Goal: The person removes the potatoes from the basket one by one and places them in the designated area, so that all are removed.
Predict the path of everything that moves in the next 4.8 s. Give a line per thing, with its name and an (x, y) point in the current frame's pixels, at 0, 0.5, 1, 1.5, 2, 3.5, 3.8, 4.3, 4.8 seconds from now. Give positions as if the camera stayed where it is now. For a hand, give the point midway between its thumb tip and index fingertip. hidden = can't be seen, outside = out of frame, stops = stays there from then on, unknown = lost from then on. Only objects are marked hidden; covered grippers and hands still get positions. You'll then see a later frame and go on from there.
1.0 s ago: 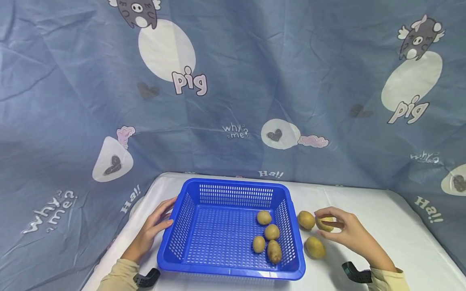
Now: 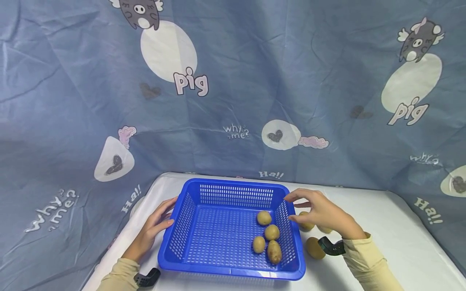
small yellow potato: (264, 218) (264, 218) (264, 218) (264, 218) (262, 218) (253, 214) (251, 211) (253, 208) (259, 207)
right hand: (282, 210) (268, 208) (258, 211) (253, 216) (255, 217) (244, 216) (243, 213) (246, 208) (253, 206)

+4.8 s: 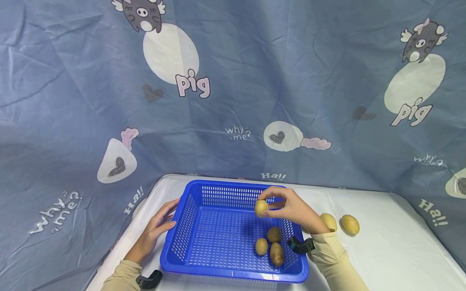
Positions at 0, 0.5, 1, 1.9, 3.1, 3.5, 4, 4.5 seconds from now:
small yellow potato: (261, 209) (274, 209) (290, 213) (313, 224) (336, 239) (340, 245) (338, 247) (334, 247)
right hand: (255, 208) (269, 209) (285, 211) (308, 221) (330, 236) (333, 241) (330, 244) (328, 244)

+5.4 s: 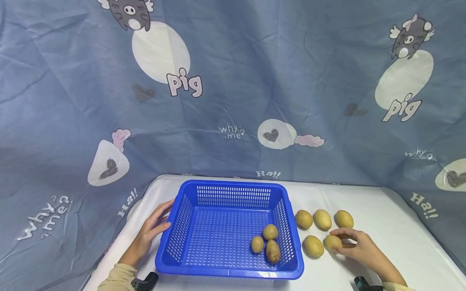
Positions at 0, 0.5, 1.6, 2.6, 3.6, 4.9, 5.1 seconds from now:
right hand: (326, 241) (326, 241) (330, 232) (309, 221) (278, 215) (249, 232) (248, 236)

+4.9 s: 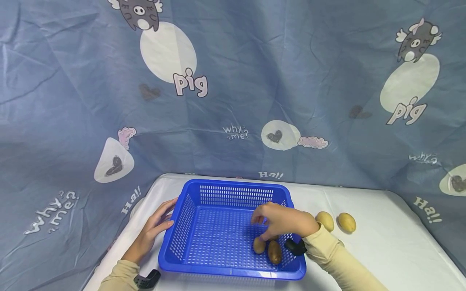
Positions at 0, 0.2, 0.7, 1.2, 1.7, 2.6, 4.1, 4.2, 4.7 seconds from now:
small yellow potato: (259, 245) (259, 245) (259, 245) (258, 244) (258, 243) (256, 242) (250, 222) (250, 221) (258, 216)
right hand: (252, 232) (250, 236) (252, 244) (253, 247) (253, 248) (249, 247) (243, 223) (244, 222) (253, 216)

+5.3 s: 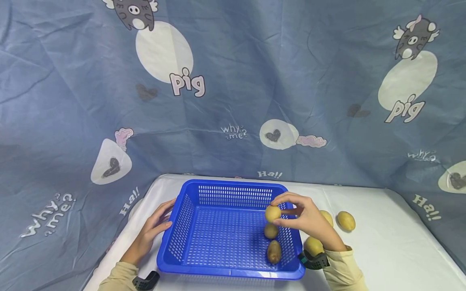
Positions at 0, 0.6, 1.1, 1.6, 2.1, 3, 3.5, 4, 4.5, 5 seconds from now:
small yellow potato: (273, 213) (291, 218) (304, 220) (321, 224) (334, 229) (351, 242) (352, 245) (353, 246) stops
right hand: (269, 214) (287, 216) (300, 219) (316, 223) (330, 228) (346, 238) (347, 242) stops

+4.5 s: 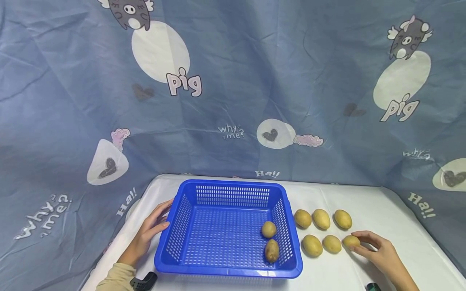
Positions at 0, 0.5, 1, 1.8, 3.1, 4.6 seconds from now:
right hand: (345, 240) (346, 239) (347, 239) (347, 239) (348, 241) (350, 231)

